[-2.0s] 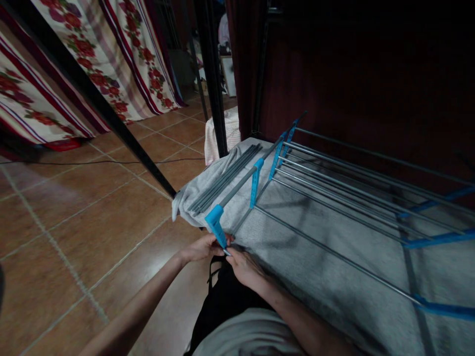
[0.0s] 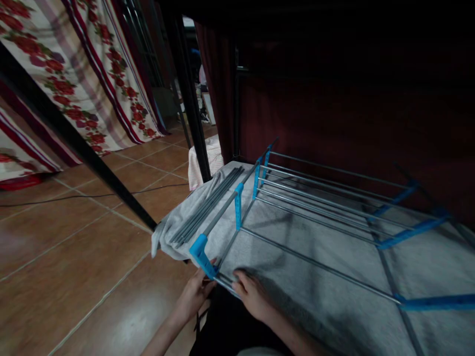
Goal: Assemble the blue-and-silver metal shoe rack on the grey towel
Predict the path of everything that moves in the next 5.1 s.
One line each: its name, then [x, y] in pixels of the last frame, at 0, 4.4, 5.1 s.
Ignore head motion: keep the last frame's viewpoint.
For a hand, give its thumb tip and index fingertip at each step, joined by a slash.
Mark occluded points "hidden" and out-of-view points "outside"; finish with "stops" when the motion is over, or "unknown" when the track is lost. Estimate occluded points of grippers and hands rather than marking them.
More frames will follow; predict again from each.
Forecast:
silver metal rod: [289, 321] [295, 311] [305, 319]
left hand: [217, 281]/[221, 268] [227, 260]/[223, 251] [224, 266]/[226, 264]
right hand: [236, 285]/[231, 277] [414, 297]/[424, 300] [265, 295]/[261, 297]

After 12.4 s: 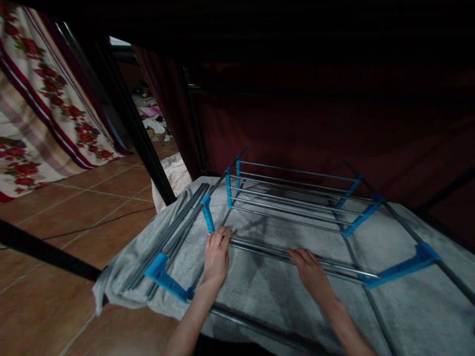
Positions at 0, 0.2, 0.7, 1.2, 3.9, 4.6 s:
left hand: [222, 247]/[230, 235] [202, 236]/[200, 233] [204, 218]/[216, 229] [203, 220]/[218, 227] [202, 219]/[216, 225] [205, 219]/[217, 223]
right hand: [297, 261]/[285, 253] [296, 261]/[285, 252] [295, 260]/[286, 253] [227, 242]/[221, 235] [215, 235]/[214, 236] [215, 236]/[214, 234]

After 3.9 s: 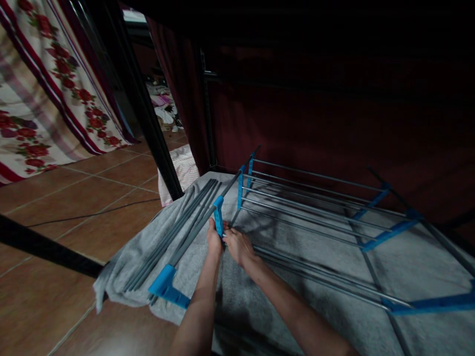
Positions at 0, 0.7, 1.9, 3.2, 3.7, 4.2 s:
silver metal rod: [306, 267] [307, 267] [306, 266] [292, 257] [291, 257] [302, 261]
right hand: [225, 238]/[223, 237] [225, 239]/[223, 236] [223, 237]/[223, 230] [263, 251]/[266, 250] [262, 251]/[266, 251] [276, 264]/[267, 251]

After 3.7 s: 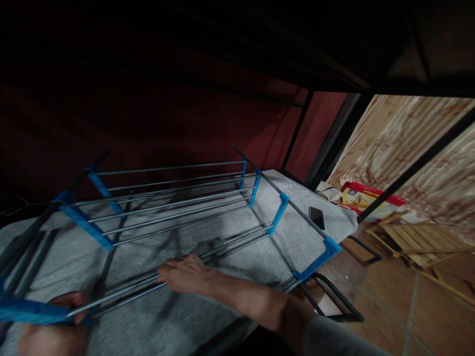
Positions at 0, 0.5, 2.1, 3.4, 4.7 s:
silver metal rod: [195, 261] [201, 259] [198, 258] [202, 256] [204, 255]
right hand: [155, 285]/[164, 279] [174, 286]/[158, 281] [240, 239]/[242, 241] [249, 236]/[251, 236] [255, 236]/[252, 235]

